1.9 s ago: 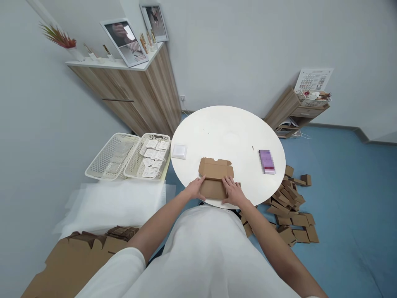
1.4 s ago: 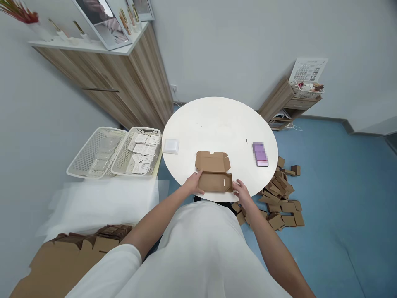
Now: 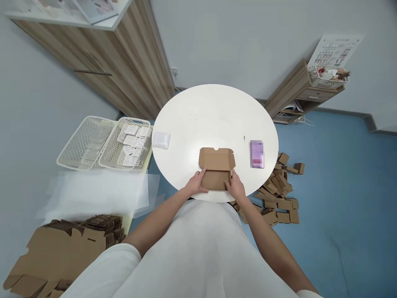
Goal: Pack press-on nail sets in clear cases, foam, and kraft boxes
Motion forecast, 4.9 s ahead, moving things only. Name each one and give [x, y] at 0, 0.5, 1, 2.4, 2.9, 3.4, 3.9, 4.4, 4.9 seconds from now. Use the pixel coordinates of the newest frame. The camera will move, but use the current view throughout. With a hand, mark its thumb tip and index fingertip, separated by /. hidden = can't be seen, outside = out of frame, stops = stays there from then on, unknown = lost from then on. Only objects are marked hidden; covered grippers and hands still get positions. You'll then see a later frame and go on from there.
kraft cardboard box: [216, 170] [226, 160] [223, 158] [219, 155] stops
white foam-wrapped packet: [161, 140] [161, 140] [161, 140] [168, 144] [175, 153] [190, 158] [216, 164] [214, 168] [213, 172]
left hand: [209, 193]/[206, 167] [218, 182]/[214, 158] unknown
right hand: [227, 182]/[232, 169] [235, 174]/[239, 163] [234, 171]/[236, 162] [167, 141]/[173, 138] [170, 150]/[174, 149] [187, 156]/[190, 154] [224, 168]/[223, 164] [224, 174]/[220, 169] [234, 163]/[235, 157]

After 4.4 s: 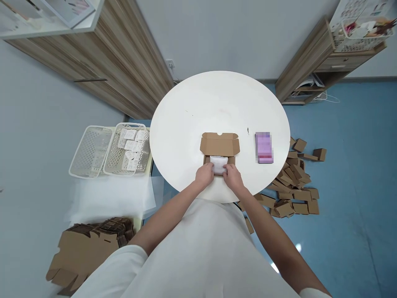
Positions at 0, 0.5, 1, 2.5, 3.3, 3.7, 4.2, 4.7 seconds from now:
kraft cardboard box: [220, 152] [220, 152] [220, 154] [217, 170] [217, 172] [216, 175] [216, 176] [217, 171]
left hand: [212, 172]/[215, 168] [203, 158]/[201, 154] [203, 146]/[204, 148] [200, 169]/[199, 170] [199, 157]/[201, 167] [204, 175]/[200, 167] [207, 188]/[202, 170] [211, 189]/[203, 165]
right hand: [226, 173]/[222, 168] [236, 161]/[237, 154] unknown

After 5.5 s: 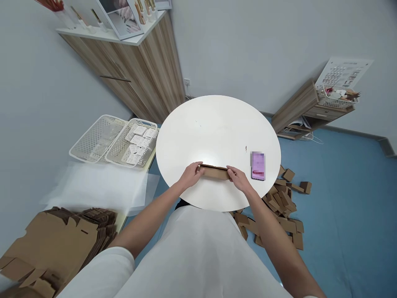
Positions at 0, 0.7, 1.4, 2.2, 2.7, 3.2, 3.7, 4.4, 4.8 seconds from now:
kraft cardboard box: [215, 172] [214, 173] [212, 181] [211, 193] [234, 195] [317, 226] hidden hidden hidden
left hand: [203, 170]/[204, 163] [201, 170]/[200, 165] [199, 180]/[198, 177] [201, 192]/[200, 181] [226, 193]/[222, 182] [313, 227]/[309, 210] [292, 224]/[293, 216] [196, 193]/[196, 184] [174, 201]/[173, 193]
right hand: [230, 169]/[227, 167] [229, 176]/[229, 169] [227, 186]/[227, 182] [221, 197]/[227, 192] [245, 204]/[248, 196] [330, 239]/[336, 238] [305, 216]/[307, 208] [205, 187]/[203, 180] [190, 190]/[188, 185]

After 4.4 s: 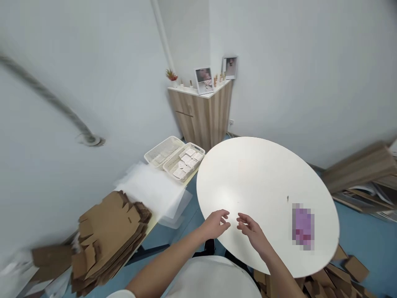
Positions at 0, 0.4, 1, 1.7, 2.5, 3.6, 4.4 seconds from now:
card of red press-on nails: hidden hidden hidden hidden [188, 155] [175, 179] [226, 225]
left hand: [230, 226]/[230, 216] [208, 225]/[206, 216] [167, 202]/[168, 195] [169, 174]/[170, 171] unknown
right hand: [240, 223]/[238, 215] [224, 219]/[221, 214] [185, 193]/[185, 187] [183, 173]/[182, 169] [188, 159]/[189, 157] [178, 179]/[181, 178] [234, 227]/[239, 220]

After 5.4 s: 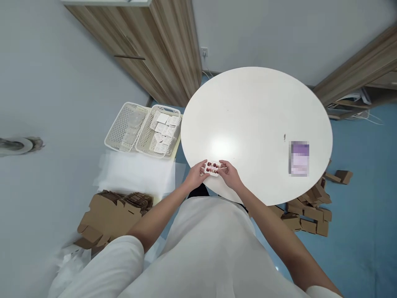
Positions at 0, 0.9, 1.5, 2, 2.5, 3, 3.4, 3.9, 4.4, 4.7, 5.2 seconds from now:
card of red press-on nails: [212, 168] [200, 156] [192, 144] stops
left hand: [209, 175]/[208, 161] [195, 162]/[196, 152] [187, 150]/[189, 143] [186, 149]/[188, 143] [183, 154]/[184, 148] [183, 184]/[184, 178] [176, 194]/[177, 186] [144, 202]/[146, 193] [120, 179]/[124, 172] [120, 145]/[123, 141] [124, 120]/[127, 118]
right hand: [219, 171]/[218, 162] [200, 168]/[206, 156] [192, 154]/[196, 144] [193, 155]/[195, 144] [200, 162]/[202, 153] [207, 177]/[204, 172] [194, 182]/[192, 179] [153, 182]/[157, 178] [134, 160]/[139, 156] [137, 130]/[135, 124] [136, 122]/[137, 114]

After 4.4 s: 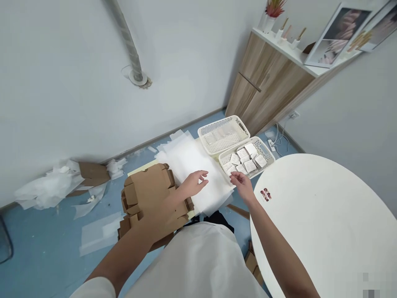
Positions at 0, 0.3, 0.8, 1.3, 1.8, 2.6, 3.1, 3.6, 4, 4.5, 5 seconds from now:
clear plastic case: hidden hidden [229, 130] [228, 131] [225, 137] [262, 255] outside outside outside outside outside
left hand: [208, 181]/[209, 174] [220, 149]/[220, 146] [227, 128]/[226, 127] [226, 131]/[225, 130] [222, 143]/[223, 135] [257, 253]/[258, 233] outside/[298, 287] outside/[326, 287] outside/[338, 291] outside/[349, 288] [348, 284]/[334, 264]
right hand: [232, 177]/[231, 174] [238, 148]/[237, 141] [228, 134]/[231, 128] [225, 137]/[229, 132] [226, 142]/[227, 139] [268, 264]/[264, 249] outside outside outside outside outside

